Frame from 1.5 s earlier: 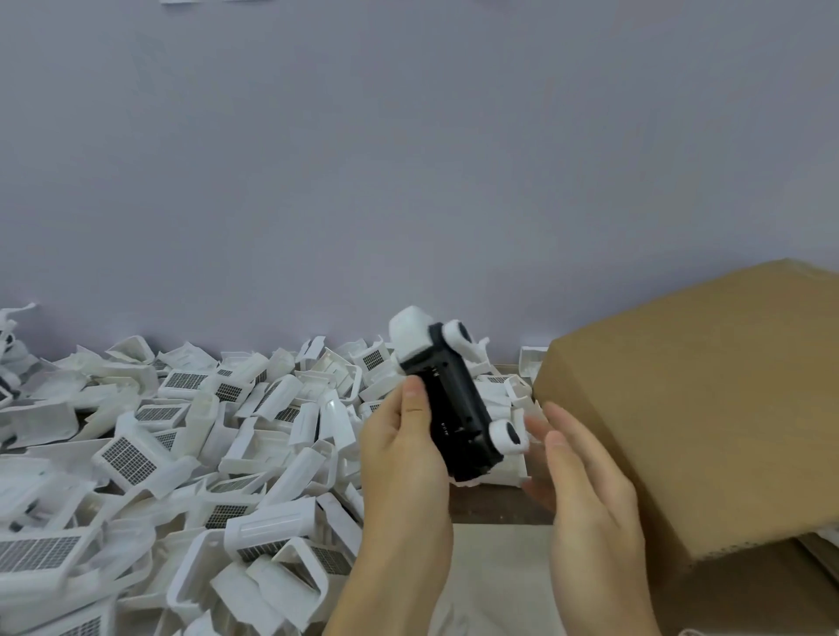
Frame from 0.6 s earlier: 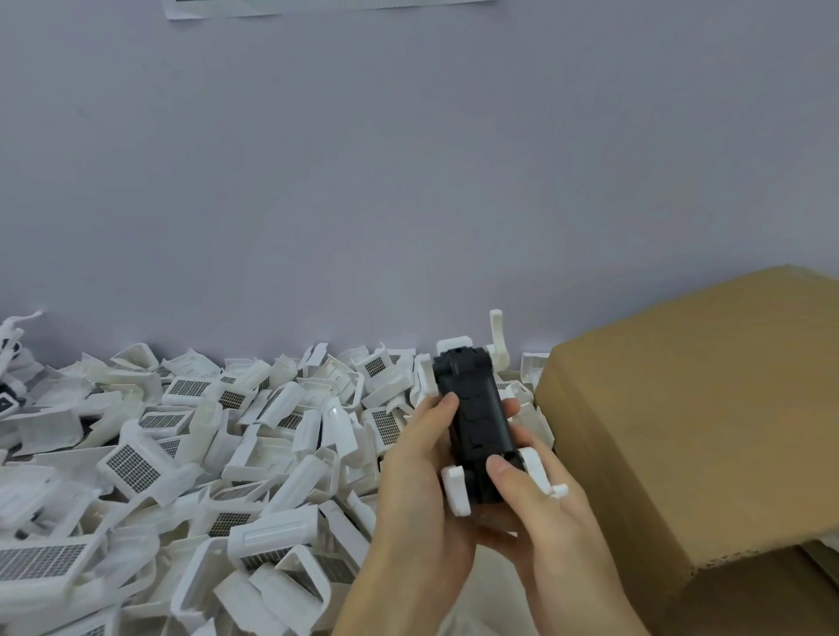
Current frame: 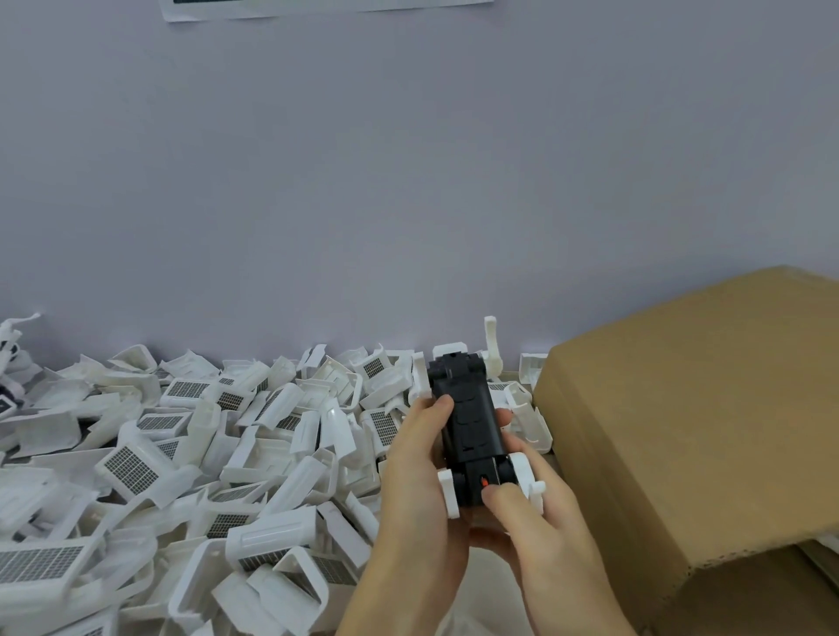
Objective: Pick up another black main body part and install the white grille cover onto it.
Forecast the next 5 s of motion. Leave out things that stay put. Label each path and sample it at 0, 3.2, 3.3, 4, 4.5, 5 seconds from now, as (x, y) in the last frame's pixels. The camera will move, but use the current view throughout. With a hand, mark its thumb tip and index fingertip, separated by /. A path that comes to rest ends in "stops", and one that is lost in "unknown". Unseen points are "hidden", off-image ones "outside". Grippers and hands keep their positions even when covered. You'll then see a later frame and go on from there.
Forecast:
black robot dog body with white legs: (471, 424) (465, 425) (465, 423) (467, 408) (506, 412) (409, 406)
left hand: (463, 405)/(494, 397) (446, 398)/(486, 395) unknown

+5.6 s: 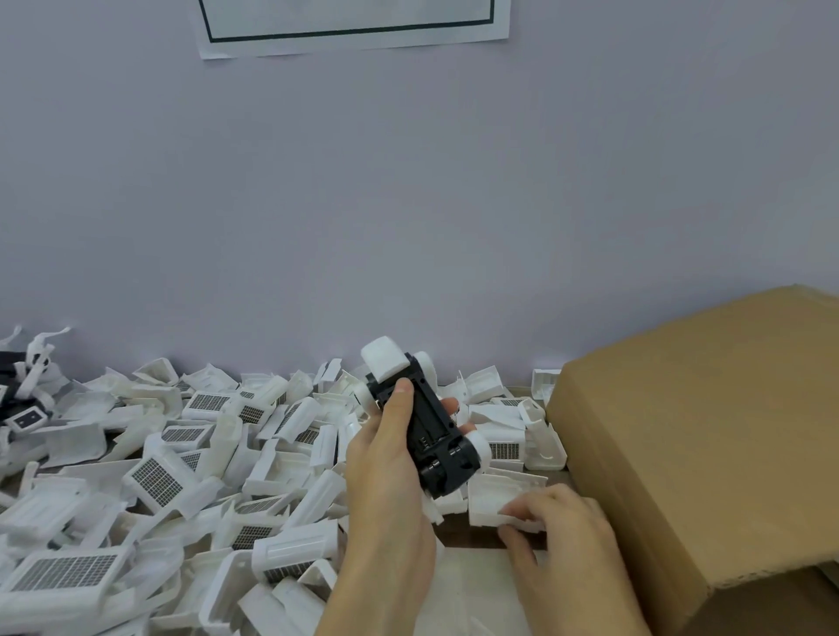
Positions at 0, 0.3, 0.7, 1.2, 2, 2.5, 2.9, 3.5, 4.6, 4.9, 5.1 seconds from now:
black robot dog body with white legs: (425, 428) (429, 425) (473, 436) (497, 447) (528, 456) (524, 456) (493, 445) (548, 475) (551, 468) stops
white grille cover: (505, 498) (522, 455) (543, 447) (529, 476) (563, 447) (548, 458) (498, 446) (552, 486) (552, 465) stops
left hand: (407, 379)/(434, 383) (412, 381)/(436, 383) (449, 397)/(481, 392) (484, 409)/(513, 400) (520, 428)/(560, 401) (535, 429)/(567, 403) (504, 408)/(522, 415) (556, 411)/(573, 445) (557, 427)/(580, 440) (558, 456)/(575, 441) (542, 451)/(570, 443)
right hand: (490, 515)/(480, 508) (524, 467)/(519, 479) (574, 437)/(559, 406) (547, 457)/(515, 428) (563, 449)/(560, 406) (530, 452)/(538, 410) (519, 456)/(507, 426) (567, 436)/(508, 430) (561, 435)/(509, 436) (566, 438)/(515, 441) (567, 437)/(516, 438)

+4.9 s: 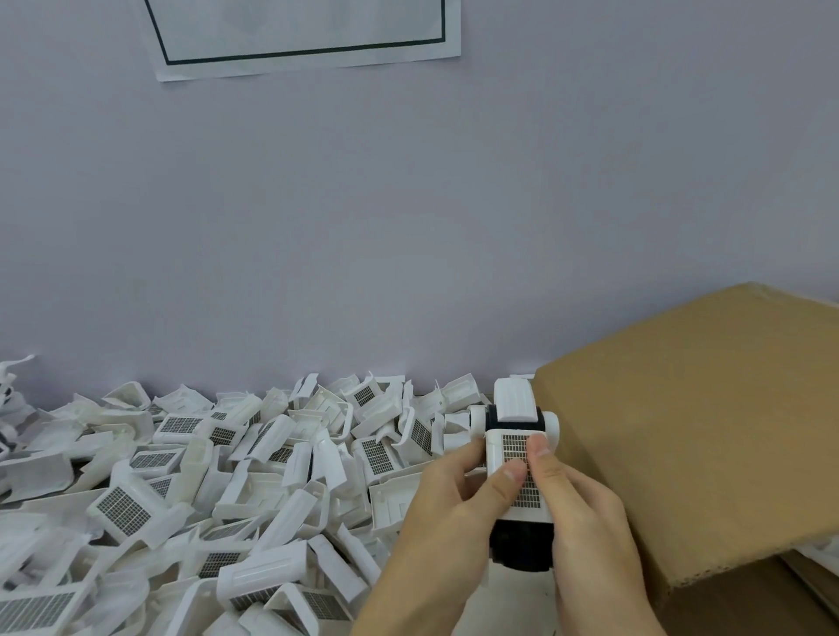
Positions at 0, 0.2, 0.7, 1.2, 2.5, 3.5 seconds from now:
black robot dog body with white legs: (520, 477) (517, 474) (511, 464) (458, 428) (478, 469) (429, 461)
white grille cover: (519, 473) (516, 471) (511, 452) (456, 415) hidden (418, 467)
left hand: (522, 463)/(541, 447) (510, 458)/(536, 449) (518, 477)/(520, 443) (425, 403)/(475, 401) (374, 405)/(423, 378) (401, 408)/(392, 397)
right hand: (528, 445)/(482, 450) (528, 444)/(482, 447) (518, 446)/(480, 456) (451, 487)/(488, 412) (530, 458)/(498, 499) (497, 488)/(460, 467)

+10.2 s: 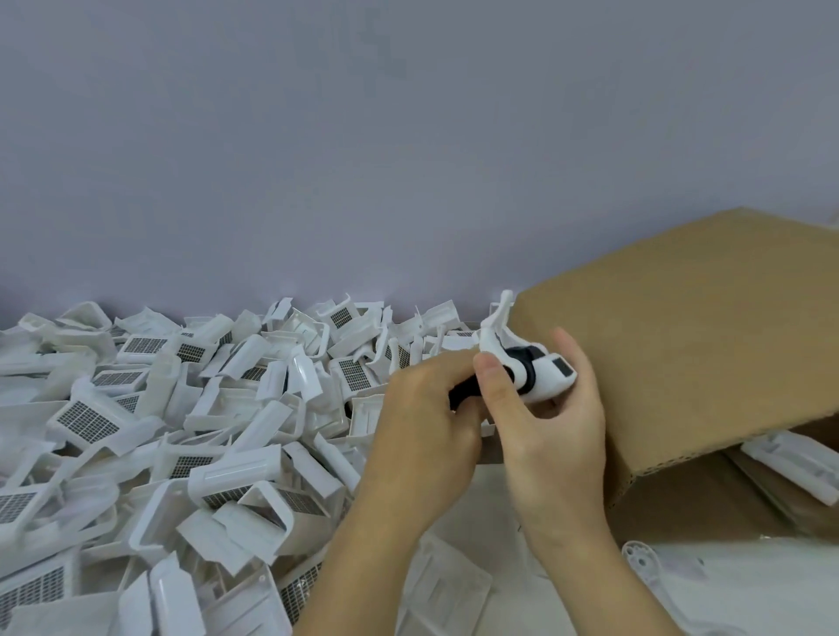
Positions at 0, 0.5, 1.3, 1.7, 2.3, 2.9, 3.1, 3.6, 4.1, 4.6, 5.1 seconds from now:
black robot dog body with white legs: (498, 375) (489, 375) (377, 360) (407, 359) (419, 361) stops
left hand: (470, 390)/(508, 386) (474, 389)/(504, 376) (402, 317)/(400, 344) (386, 332)/(428, 327) (409, 331)/(443, 343) (407, 332)/(435, 340) (414, 328)/(441, 340) (415, 332)/(446, 346) (414, 332)/(445, 341) (414, 333)/(447, 347) (415, 331)/(445, 339)

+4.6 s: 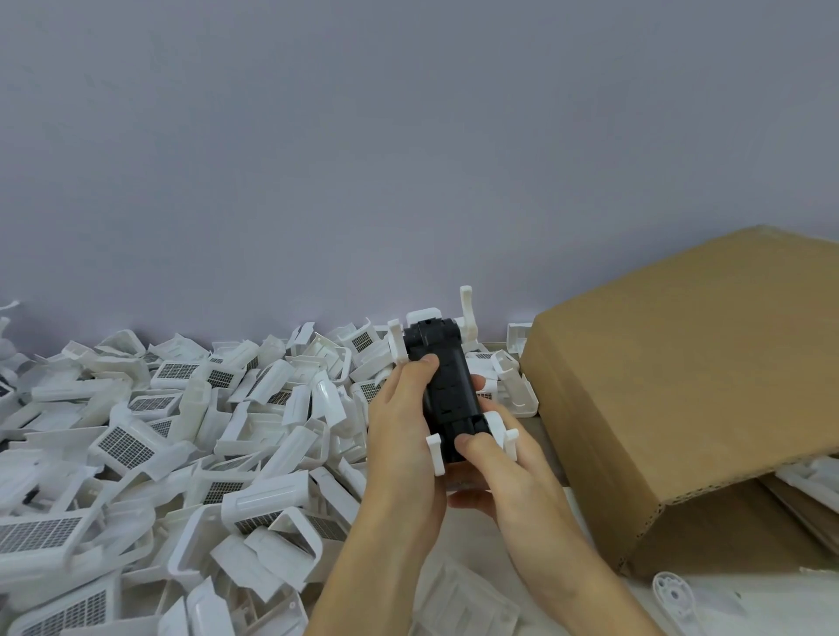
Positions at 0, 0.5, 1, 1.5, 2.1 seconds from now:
black robot dog body with white legs: (446, 388) (445, 385) (445, 388) (414, 376) (449, 378)
left hand: (436, 359)/(467, 371) (437, 358)/(465, 364) (435, 359)/(465, 367) (409, 356)/(423, 349) (467, 348)/(479, 375)
right hand: (456, 438)/(435, 402) (449, 435)/(444, 406) (447, 424)/(444, 398) (490, 418)/(498, 364) (510, 394)/(468, 401)

